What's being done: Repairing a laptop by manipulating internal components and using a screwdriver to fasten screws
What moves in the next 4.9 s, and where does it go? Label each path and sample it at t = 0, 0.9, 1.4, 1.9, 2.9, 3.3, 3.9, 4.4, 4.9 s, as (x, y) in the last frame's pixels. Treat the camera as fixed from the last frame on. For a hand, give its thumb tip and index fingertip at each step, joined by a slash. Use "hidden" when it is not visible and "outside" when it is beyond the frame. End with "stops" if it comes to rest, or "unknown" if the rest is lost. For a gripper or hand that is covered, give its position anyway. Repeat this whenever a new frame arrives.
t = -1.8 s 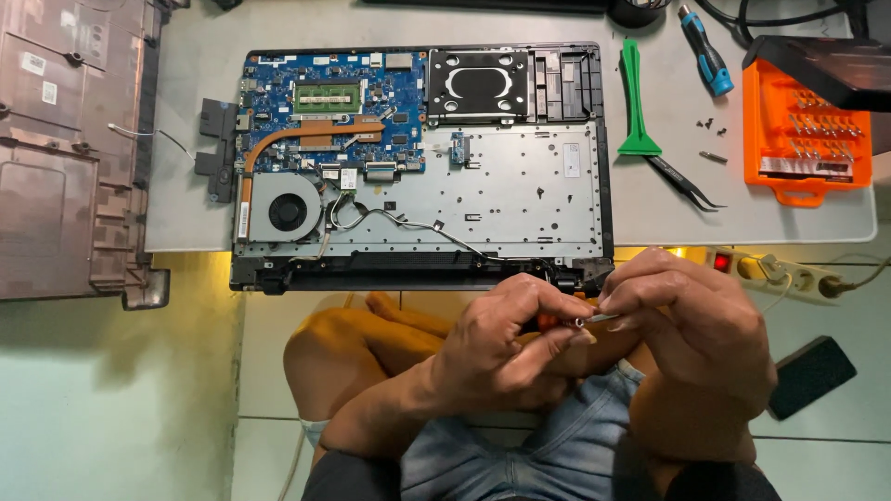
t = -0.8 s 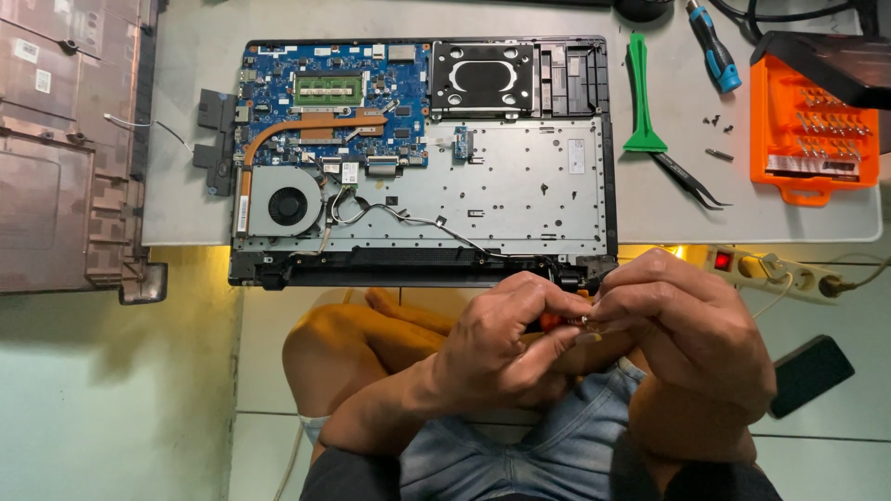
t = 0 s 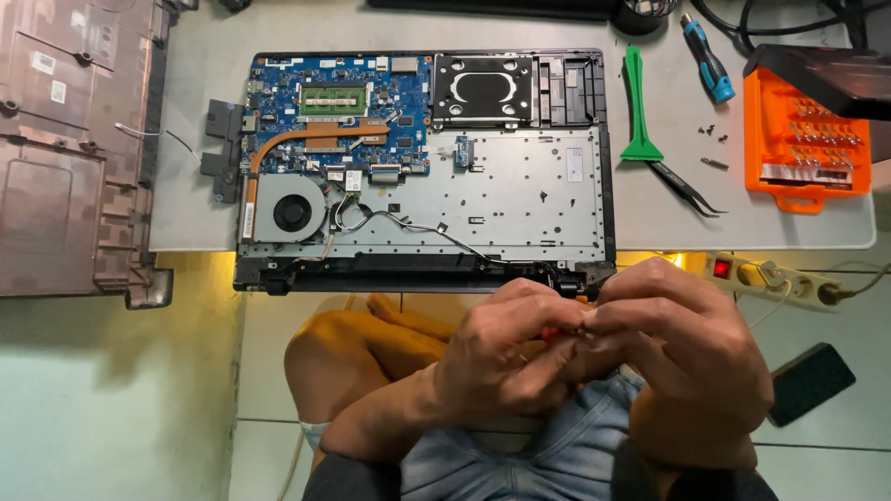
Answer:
orange and black screwdriver: (555, 333) (558, 331) (559, 324) (547, 336) (561, 299) (568, 305) (579, 314) (588, 322) (574, 305)
left hand: (573, 338)/(589, 319) (550, 329)/(536, 305) (561, 328)/(547, 311) (552, 318)/(540, 293) (570, 320)/(550, 290) (584, 331)/(582, 313) (582, 332)/(585, 316) (587, 332)/(592, 313) (590, 308)/(593, 296)
right hand: (604, 327)/(592, 318) (587, 350)/(573, 310) (569, 343)/(566, 300) (573, 356)/(561, 318) (582, 337)/(579, 291) (602, 323)/(599, 304) (605, 325)/(598, 308) (606, 317)/(615, 307) (630, 237)/(610, 273)

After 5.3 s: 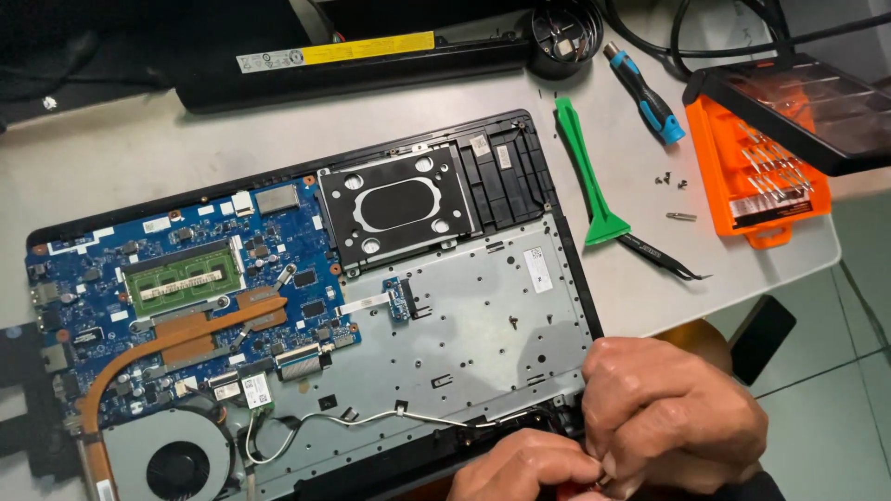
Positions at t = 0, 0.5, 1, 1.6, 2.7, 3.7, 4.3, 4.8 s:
orange and black screwdriver: (571, 491) outside outside outside outside outside outside outside
small metal screwdriver bit: hidden hidden outside outside (843, 402) outside outside outside
left hand: (620, 474)/(600, 476) outside outside outside outside outside outside outside
right hand: (618, 466)/(613, 469) outside/(630, 498) outside outside (814, 422)/(855, 375) outside outside outside

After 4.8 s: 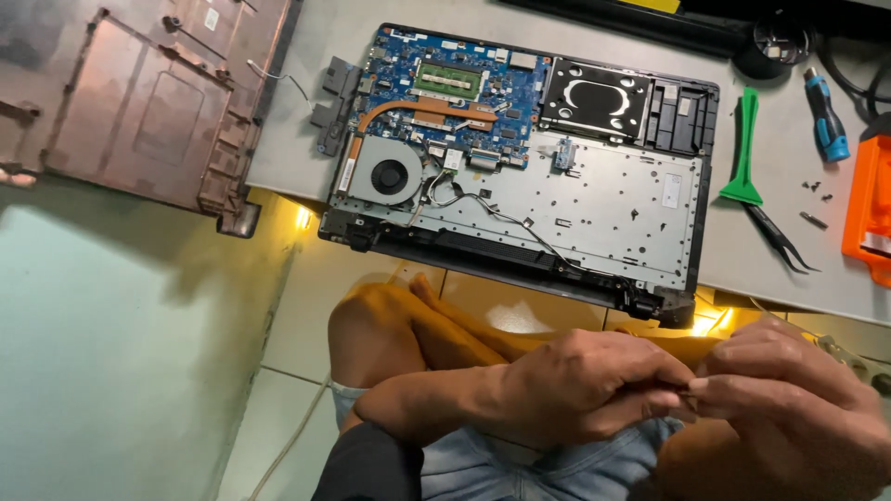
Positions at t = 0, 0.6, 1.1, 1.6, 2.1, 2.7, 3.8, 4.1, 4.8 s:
orange and black screwdriver: (661, 382) (664, 370) (677, 377) (704, 377) (801, 430) (881, 154) outside outside outside
small metal screwdriver bit: (688, 394) (662, 363) (665, 365) (668, 367) (651, 427) (765, 244) (435, 26) (439, 28) (470, 57)
left hand: (675, 408)/(694, 392) (672, 387)/(684, 364) (648, 357)/(641, 333) (661, 386)/(640, 359) (643, 473)/(636, 464) (198, 184)/(230, 161) (321, 68)/(315, 52) (318, 67)/(314, 53) (342, 77)/(321, 56)
right hand: (705, 400)/(697, 383) (668, 407)/(693, 339) (682, 409)/(689, 357) (704, 400)/(694, 349) (835, 475)/outside outside outside (483, 1)/outside (507, 34)/outside

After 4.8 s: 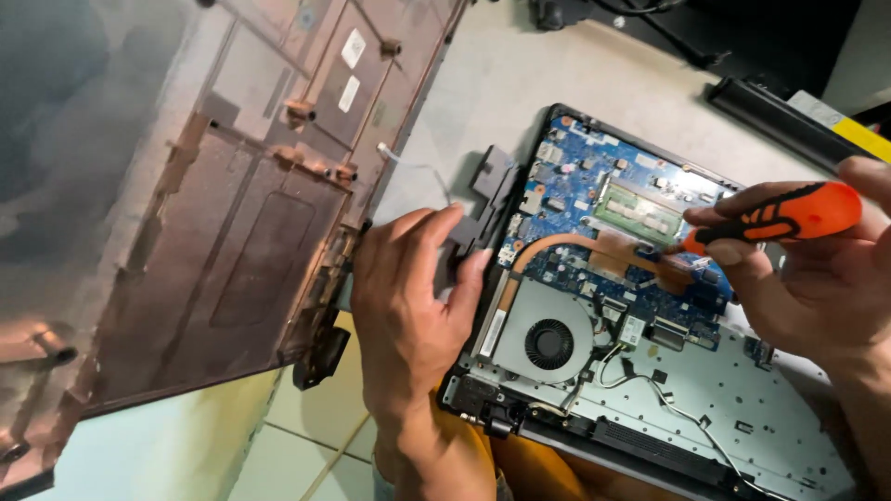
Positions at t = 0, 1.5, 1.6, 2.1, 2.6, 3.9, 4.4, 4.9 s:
orange and black screwdriver: (773, 221) (695, 191) (695, 191) (696, 198) (695, 196) (685, 204) stops
small metal screwdriver bit: (660, 252) (579, 218) stops
right hand: (722, 240)/(814, 160) (637, 210)/(737, 158) (635, 207)/(742, 156) (616, 218)/(749, 169) (638, 203)/(747, 166) (664, 219)/(740, 157) (659, 224)/(733, 171) (661, 219)/(741, 159)

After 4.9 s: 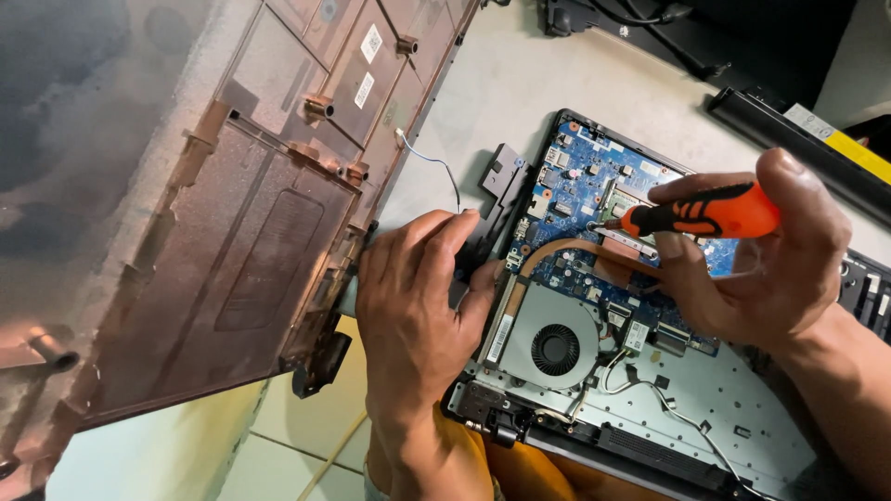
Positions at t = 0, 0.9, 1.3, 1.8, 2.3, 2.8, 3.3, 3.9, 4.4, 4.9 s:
orange and black screwdriver: (699, 216) (776, 202) (811, 195) (796, 193) (818, 192) outside outside outside outside (561, 461)
small metal screwdriver bit: (597, 225) (634, 221) (653, 213) (643, 215) (652, 213) (823, 277) outside hidden hidden hidden
flat black plastic laptop part: (497, 193) (497, 193) (497, 193) (497, 196) (486, 182) (473, 175) (458, 205) stops
left hand: (494, 253)/(470, 218) (512, 271)/(517, 226) (512, 271)/(520, 232) (498, 271)/(504, 256) (498, 263)/(490, 223) (489, 267)/(485, 215) (424, 304)/(433, 272) outside outside outside/(537, 490)
right hand: (673, 228)/(762, 170) (723, 208)/(875, 142) (740, 202)/outside (740, 205)/(862, 161) (744, 200)/outside outside outside outside (858, 475)/(877, 465) (816, 450)/(813, 444)

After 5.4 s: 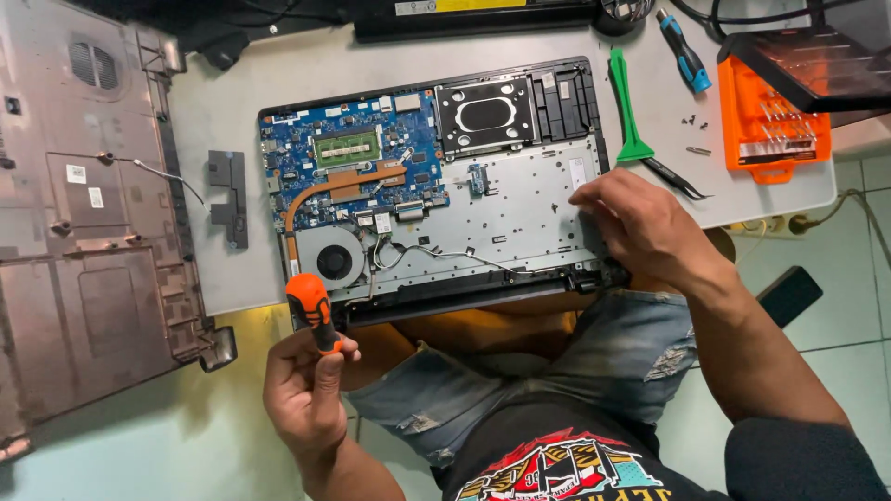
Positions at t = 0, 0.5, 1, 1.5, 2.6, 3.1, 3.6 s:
orange and black screwdriver: (315, 313) (321, 297) (324, 291) (329, 293) (326, 290) (325, 295) (331, 313)
round black screw container: (622, 10) (622, 10) (622, 10) (622, 10) (622, 10) (622, 10) (637, 47)
left hand: (335, 352)/(323, 338) (342, 338)/(324, 321) (343, 331)/(324, 315) (344, 335)/(332, 317) (340, 333)/(324, 315) (338, 339)/(323, 320) (351, 351)/(341, 330)
right hand: (594, 212)/(577, 200) (564, 206)/(558, 202) (572, 219)/(559, 209) (560, 214)/(561, 220) (660, 101)/(651, 87) (644, 44)/(650, 18) (647, 69)/(657, 60)

